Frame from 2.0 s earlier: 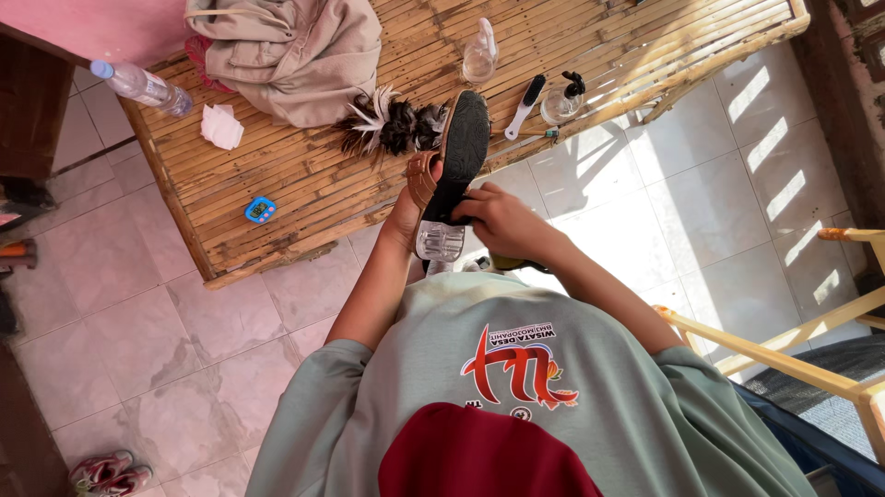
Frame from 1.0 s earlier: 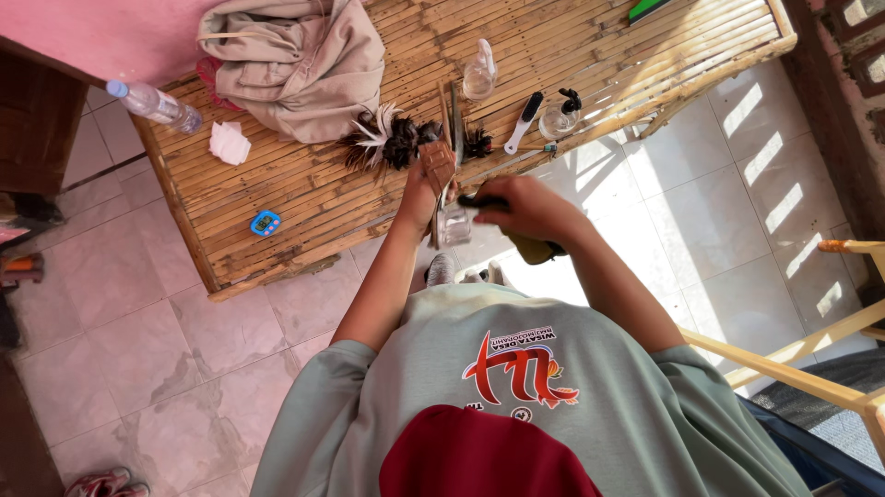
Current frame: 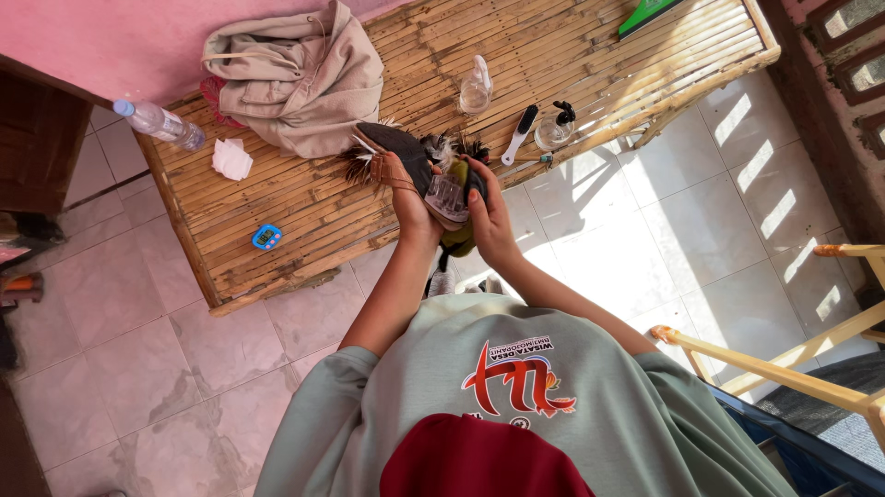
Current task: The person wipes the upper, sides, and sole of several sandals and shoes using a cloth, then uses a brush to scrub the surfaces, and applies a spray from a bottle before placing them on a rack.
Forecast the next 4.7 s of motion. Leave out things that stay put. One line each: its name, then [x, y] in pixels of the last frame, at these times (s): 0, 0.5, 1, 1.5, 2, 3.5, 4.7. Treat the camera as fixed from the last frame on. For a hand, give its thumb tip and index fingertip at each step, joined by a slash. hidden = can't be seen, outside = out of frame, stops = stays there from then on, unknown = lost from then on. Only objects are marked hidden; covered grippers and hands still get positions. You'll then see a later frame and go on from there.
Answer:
tan sandal with clear heel: [418, 171] [424, 165] [419, 135] [438, 135] [419, 142] [443, 169] [432, 173]
olive and black cleaning cloth: [465, 207] [472, 233] [493, 247] [480, 188] [501, 191] [471, 194] [499, 222]
left hand: [385, 157]/[419, 161] [409, 156]/[417, 144] [421, 141]/[440, 116] [453, 155]/[461, 139] [393, 144]/[427, 129] [432, 165]/[454, 164] [412, 169]/[445, 161]
right hand: [469, 191]/[469, 159] [454, 222]/[448, 182] [488, 196]/[465, 200] [460, 213]/[474, 164] [486, 216]/[497, 178] [471, 218]/[458, 193] [491, 202]/[483, 190]

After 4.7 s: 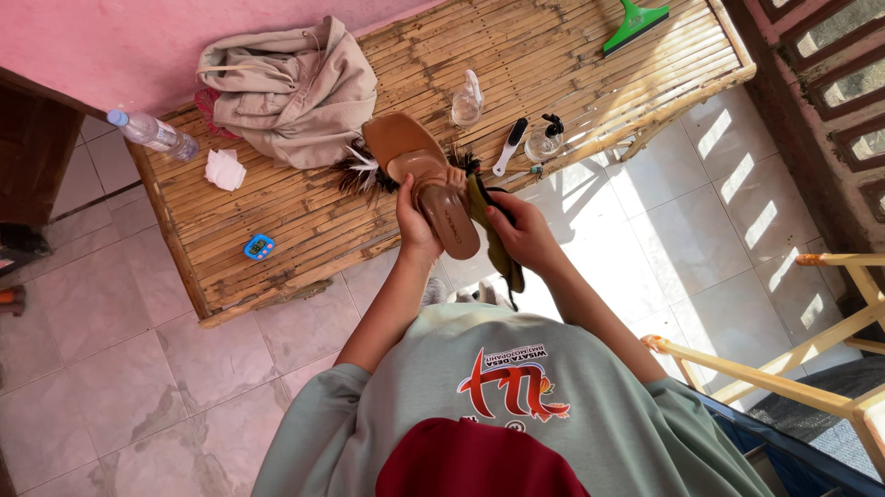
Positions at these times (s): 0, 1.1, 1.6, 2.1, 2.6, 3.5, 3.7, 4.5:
tan sandal with clear heel: [426, 179] [456, 184] [460, 195] [465, 228] [464, 230] [471, 206] [474, 191] [453, 196]
olive and black cleaning cloth: [492, 228] [497, 176] [460, 209] [484, 159] [466, 172] [491, 155] [480, 182] [504, 197]
left hand: [407, 176]/[439, 168] [465, 208]/[458, 184] [469, 225]/[468, 199] [475, 240]/[460, 195] [473, 235]/[457, 188] [474, 242]/[464, 187] [463, 229]/[463, 177] [450, 213]/[455, 182]
right hand: [485, 208]/[477, 197] [503, 194]/[493, 175] [469, 224]/[454, 212] [486, 182]/[476, 159] [451, 190]/[452, 182] [502, 141]/[496, 129] [507, 160]/[482, 167] [489, 187]/[478, 180]

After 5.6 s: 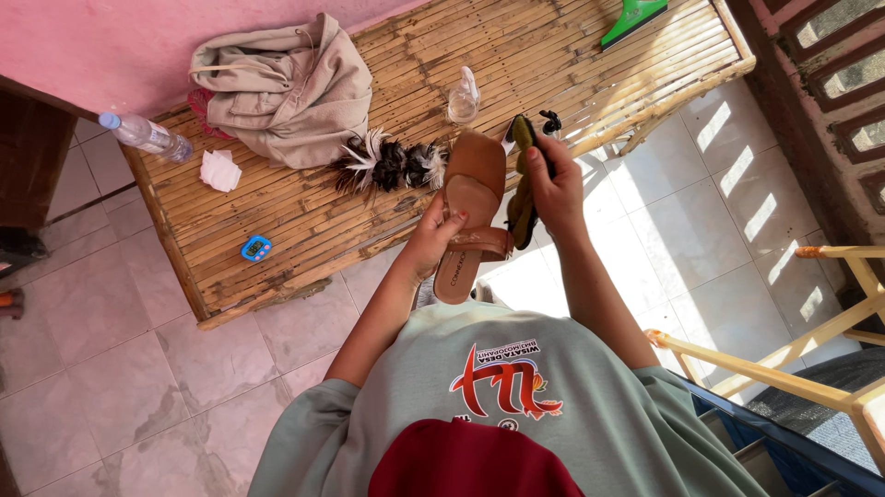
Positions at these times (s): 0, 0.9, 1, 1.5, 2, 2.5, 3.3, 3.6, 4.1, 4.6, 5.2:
tan sandal with clear heel: [469, 214] [468, 232] [466, 235] [462, 204] [470, 207] [445, 183] [428, 169] [411, 152] [400, 144] [416, 135] [413, 137]
olive and black cleaning cloth: [526, 182] [495, 154] [483, 161] [506, 217] [501, 154] [536, 179] [471, 242] [488, 191] [463, 230] [486, 244] [476, 229]
left hand: [463, 212]/[462, 186] [466, 230]/[462, 195] [467, 227]/[464, 191] [426, 194]/[465, 194] [447, 197]/[489, 205] [420, 180]/[465, 184] [406, 176]/[423, 160] [397, 165]/[391, 147] [391, 156]/[377, 122] [409, 172]/[412, 138] [435, 159]/[437, 135]
right hand: [530, 149]/[525, 136] [489, 174]/[482, 152] [477, 180]/[470, 158] [489, 202]/[480, 178] [512, 166]/[505, 121] [549, 139]/[551, 135] [451, 208]/[449, 188] [484, 181]/[474, 156] [437, 231]/[448, 178] [484, 198]/[461, 203] [448, 227]/[463, 167]

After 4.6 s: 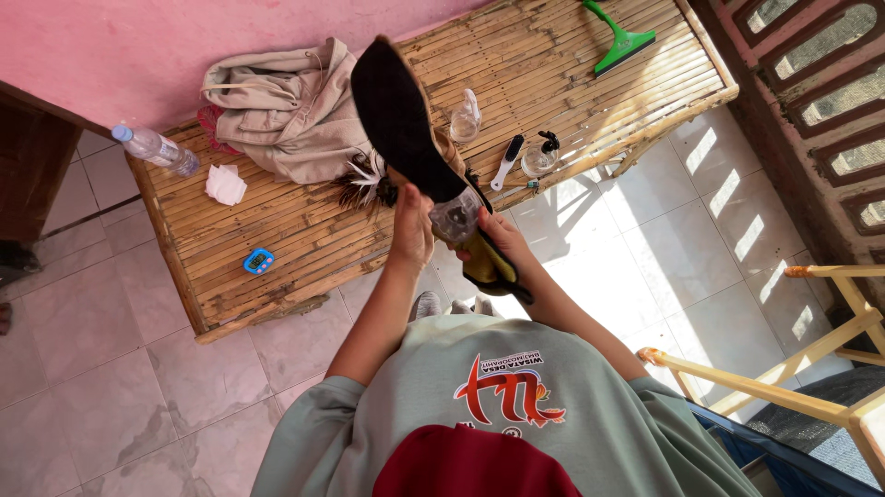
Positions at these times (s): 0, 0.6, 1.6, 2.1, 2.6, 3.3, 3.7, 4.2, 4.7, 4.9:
tan sandal with clear heel: [419, 149] [417, 151] [419, 163] [412, 166] [464, 184] [458, 219] [465, 225] [477, 196] [462, 211] [476, 224]
olive and black cleaning cloth: [487, 255] [478, 240] [487, 218] [495, 194] [499, 160] [459, 174] [474, 156] [505, 231] [483, 188] [486, 159]
left hand: [412, 185]/[414, 151] [438, 172]/[440, 149] [426, 170]/[434, 166] [389, 158]/[413, 157] [428, 180]/[480, 183] [427, 198]/[456, 197] [444, 203]/[481, 232] [445, 206]/[459, 200] [466, 233]/[472, 198] [478, 249]/[490, 212]
right hand: [485, 210]/[462, 215] [450, 238]/[465, 180] [462, 226]/[465, 206] [496, 205]/[488, 175] [503, 171]/[502, 136] [467, 203]/[464, 175] [483, 173]/[482, 149] [505, 174]/[495, 159] [485, 192]/[477, 179] [490, 172]/[487, 147]

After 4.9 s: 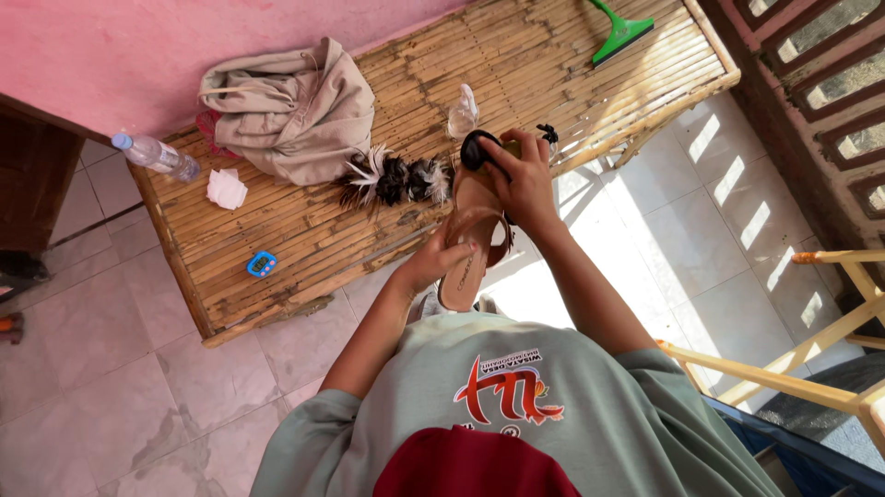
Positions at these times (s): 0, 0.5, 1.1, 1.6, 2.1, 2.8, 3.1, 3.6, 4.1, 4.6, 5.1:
tan sandal with clear heel: [473, 221] [428, 179] [403, 174] [455, 200] [457, 218] [429, 182] [411, 181] [373, 192] [366, 229] [341, 230] [430, 177]
olive and black cleaning cloth: [481, 155] [505, 207] [434, 233] [464, 179] [458, 159] [447, 184] [482, 211] [410, 218] [471, 240] [460, 248] [448, 202]
left hand: [476, 246]/[486, 208] [401, 179]/[448, 181] [367, 182]/[408, 165] [460, 210]/[452, 190] [456, 218]/[455, 196] [385, 188]/[422, 166] [371, 183]/[429, 176] [369, 173]/[383, 164] [351, 223]/[376, 222] [332, 232]/[355, 227] [441, 202]/[441, 181]
right hand: [486, 168]/[482, 142] [505, 183]/[507, 171] [433, 257]/[419, 239] [479, 191]/[462, 163] [469, 193]/[446, 171] [457, 207]/[442, 183] [475, 191]/[465, 177] [433, 248]/[407, 237] [471, 228]/[459, 210] [456, 235]/[446, 219] [475, 216]/[463, 202]

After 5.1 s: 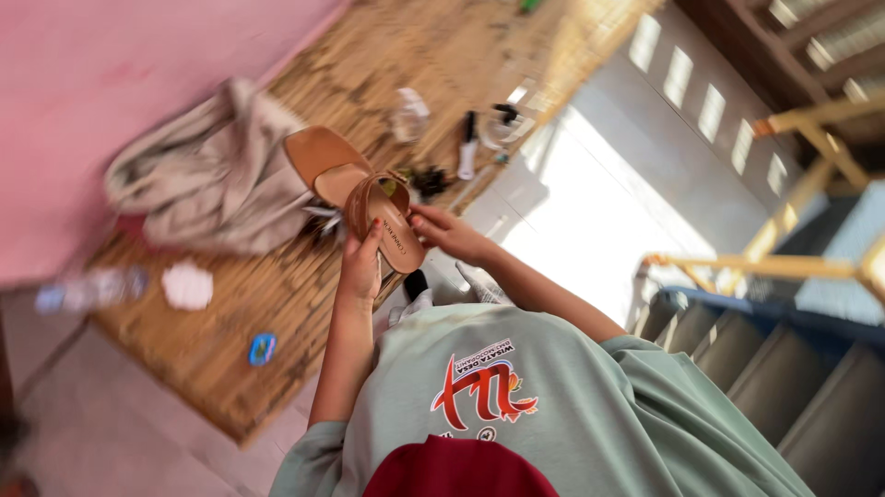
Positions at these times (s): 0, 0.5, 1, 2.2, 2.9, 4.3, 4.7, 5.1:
tan sandal with clear heel: [359, 197] [569, 235] [691, 335] outside outside hidden hidden hidden
left hand: [378, 219]/[371, 197] [561, 258]/[566, 235] [655, 350]/[672, 306] outside outside [879, 161]/outside outside outside
right hand: [418, 219]/[404, 207] [548, 293]/[542, 273] [629, 363]/[644, 348] outside outside outside outside outside

